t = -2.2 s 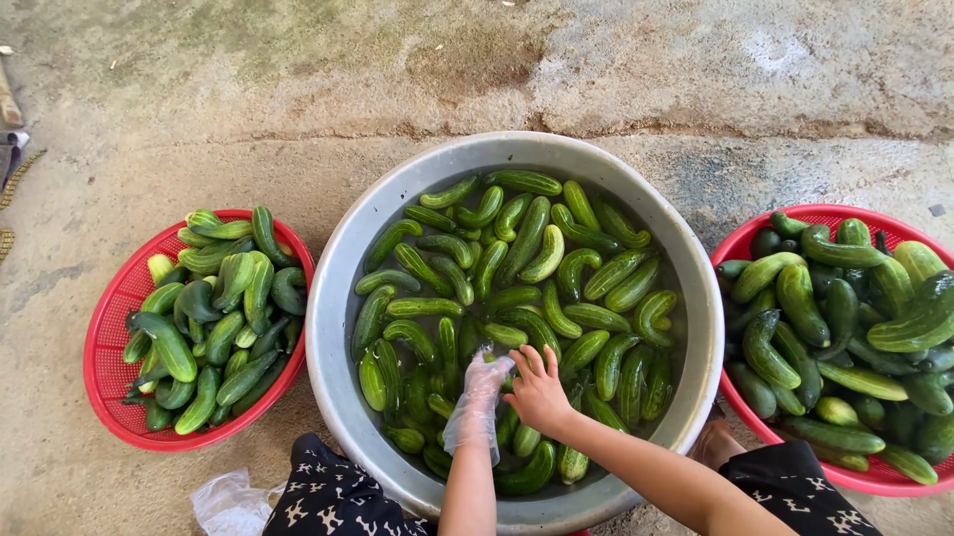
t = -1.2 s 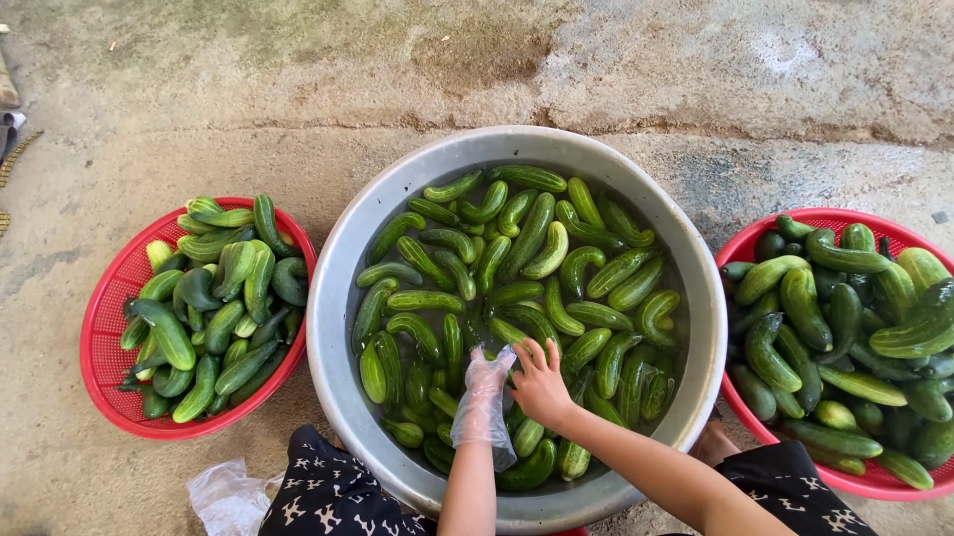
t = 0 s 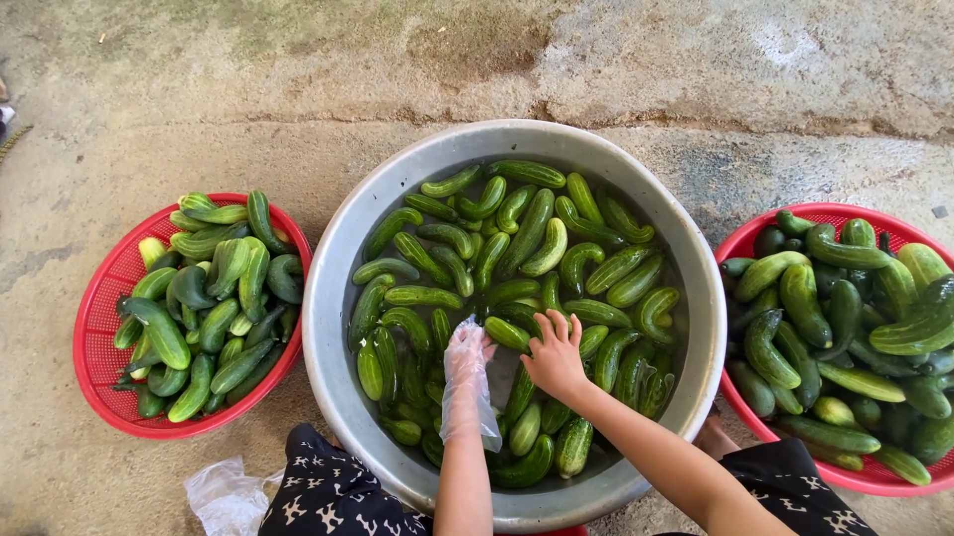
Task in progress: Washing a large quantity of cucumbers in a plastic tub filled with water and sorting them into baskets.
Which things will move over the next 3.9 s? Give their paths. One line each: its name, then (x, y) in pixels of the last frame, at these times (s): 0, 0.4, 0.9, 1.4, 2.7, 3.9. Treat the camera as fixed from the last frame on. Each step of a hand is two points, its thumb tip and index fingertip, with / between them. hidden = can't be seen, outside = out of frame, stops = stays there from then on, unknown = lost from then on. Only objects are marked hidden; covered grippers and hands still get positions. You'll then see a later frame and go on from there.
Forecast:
short green cucumber: (510, 335) (511, 354) (489, 354) (493, 340) (495, 348) (501, 353)
left hand: (481, 325)/(472, 326) (516, 355)/(506, 358) (454, 332)/(471, 333) (481, 315)/(478, 323) (460, 327)/(473, 336) (495, 324)/(491, 333)
right hand: (522, 354)/(536, 348) (518, 377)/(530, 370) (501, 354)/(518, 355) (507, 353)/(524, 349) (512, 336)/(530, 347) (503, 364)/(523, 364)

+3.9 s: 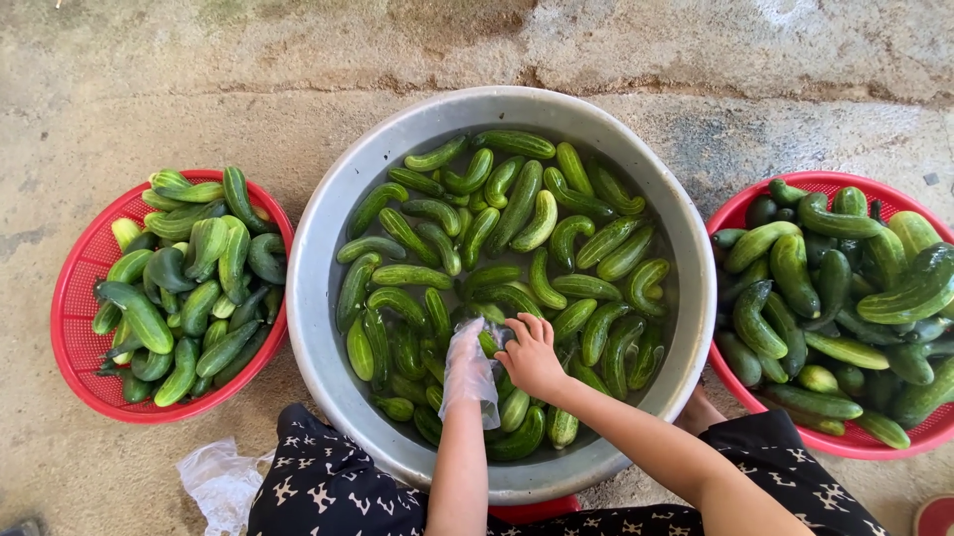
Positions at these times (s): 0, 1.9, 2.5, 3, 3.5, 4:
long dark green cucumber: hidden hidden hidden (522, 353) (470, 345) (497, 335)
left hand: (484, 312)/(480, 321) (500, 317)/(504, 318) (544, 338)/(508, 317) (536, 353)/(511, 353) (420, 306)/(454, 310) (458, 302)/(486, 302)
right hand: (493, 355)/(514, 354) (909, 351)/outside (716, 237)/(741, 218) (634, 235)/(652, 213) (537, 328)/(550, 307) (521, 378)/(547, 352)

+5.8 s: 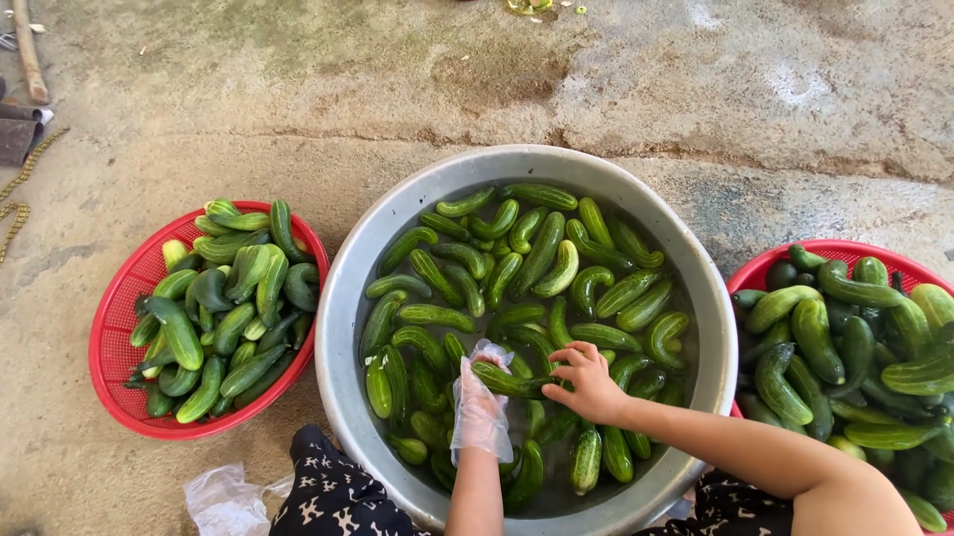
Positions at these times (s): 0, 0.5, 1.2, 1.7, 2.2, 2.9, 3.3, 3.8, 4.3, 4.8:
long dark green cucumber: (510, 381) (534, 398) (514, 385) (522, 381) (534, 375) (508, 379) (522, 372) (537, 387) (521, 393) (526, 384)
left hand: (462, 353)/(479, 357) (513, 366)/(518, 387) (481, 342)/(498, 354) (484, 333)/(483, 346) (523, 358)/(504, 368) (459, 339)/(478, 347) (500, 336)/(510, 343) (519, 364)/(523, 376) (477, 346)/(489, 362) (483, 341)/(500, 350)
right hand: (543, 392)/(555, 380) (569, 431)/(568, 406) (536, 401)/(556, 398) (542, 401)/(563, 400) (559, 411)/(573, 387) (550, 396)/(564, 403) (541, 407)/(564, 395) (562, 421)/(574, 406) (558, 403)/(562, 408) (547, 406)/(569, 406)

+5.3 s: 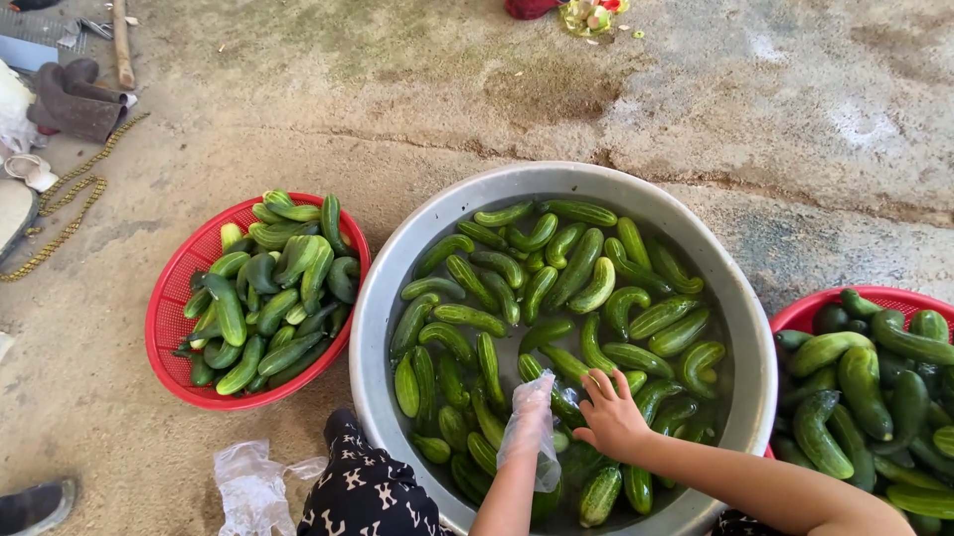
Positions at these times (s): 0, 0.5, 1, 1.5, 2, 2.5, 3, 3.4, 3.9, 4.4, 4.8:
long dark green cucumber: (563, 408) (560, 416) (553, 411) (544, 405) (556, 407) (558, 418) (552, 408) (558, 408) (570, 425) (563, 426) (549, 409)
left hand: (548, 372)/(551, 387) (549, 387)/(554, 392) (516, 363)/(529, 372) (499, 362)/(518, 369) (547, 391)/(549, 406) (532, 371)/(534, 381) (524, 372)/(529, 376) (521, 368)/(533, 374) (557, 395)/(555, 418) (545, 384)/(555, 390) (509, 368)/(520, 374)
right hand: (575, 432)/(590, 406) (568, 449)/(587, 439) (581, 437)/(589, 424) (568, 432)/(588, 419) (570, 447)/(581, 424) (578, 448)/(597, 437) (578, 446)/(595, 420) (581, 448)/(595, 424) (597, 468)/(603, 440) (581, 465)/(596, 451) (576, 449)/(596, 426)

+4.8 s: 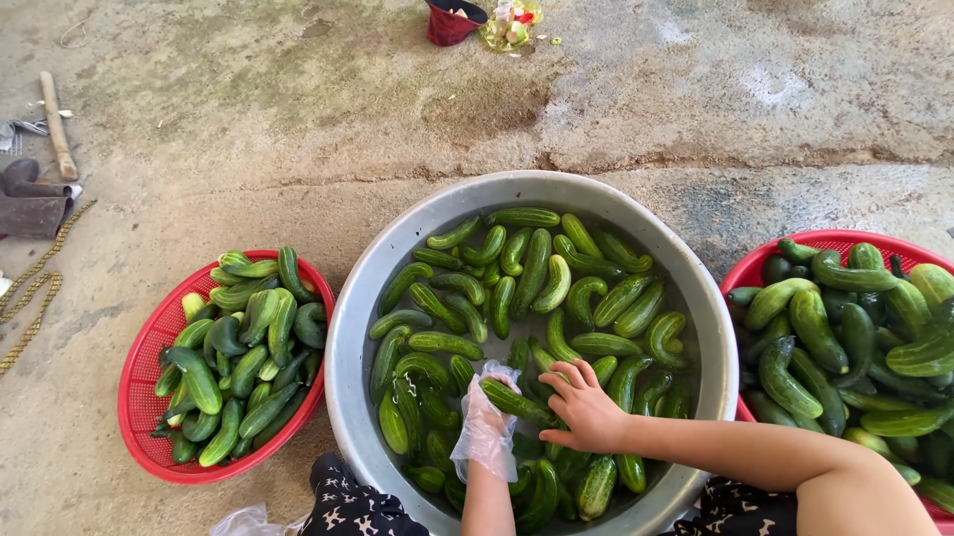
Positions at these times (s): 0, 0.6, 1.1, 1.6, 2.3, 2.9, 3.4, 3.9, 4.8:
long dark green cucumber: (517, 404) (528, 388) (544, 412) (520, 396) (521, 371) (516, 400) (533, 377) (547, 375) (541, 414)
left hand: (477, 373)/(487, 377) (495, 377)/(486, 360) (520, 384)/(523, 402) (466, 358)/(489, 362) (529, 359)/(535, 364) (508, 381)/(515, 400) (527, 363)/(541, 374) (540, 362)/(557, 363) (494, 378)/(517, 387)
right hand: (544, 436)/(561, 410) (563, 426)/(573, 402) (562, 440)/(575, 424) (560, 417)/(572, 418) (544, 412)/(566, 394) (563, 419)/(559, 397) (564, 425)/(567, 393) (557, 411)/(570, 373) (571, 453)/(591, 437)

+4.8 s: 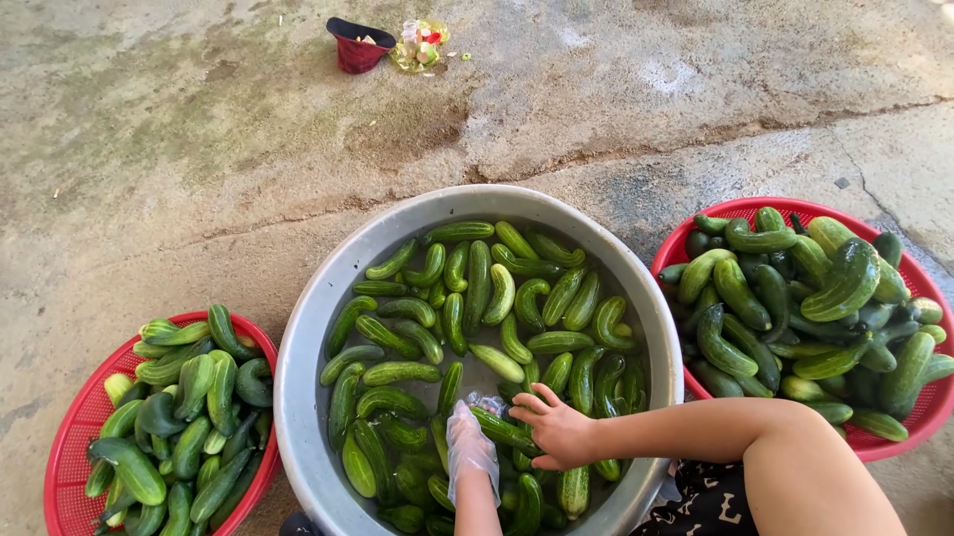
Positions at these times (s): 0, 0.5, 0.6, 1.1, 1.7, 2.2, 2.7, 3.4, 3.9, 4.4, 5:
left hand: (452, 404)/(478, 408) (480, 396)/(488, 400) (479, 395)/(484, 400) (458, 405)/(478, 402) (470, 393)/(481, 399) (470, 394)/(483, 397) (470, 396)/(480, 396) (469, 396)/(480, 396) (471, 394)/(481, 396) (484, 390)/(496, 391) (484, 388)/(494, 388)
right hand: (538, 464)/(554, 443) (548, 452)/(557, 430) (547, 450)/(556, 428) (557, 449)/(560, 429) (548, 450)/(556, 426) (550, 450)/(557, 425) (551, 451)/(557, 424) (553, 450)/(560, 424) (541, 440)/(553, 418) (529, 436)/(549, 418) (530, 446)/(550, 420)

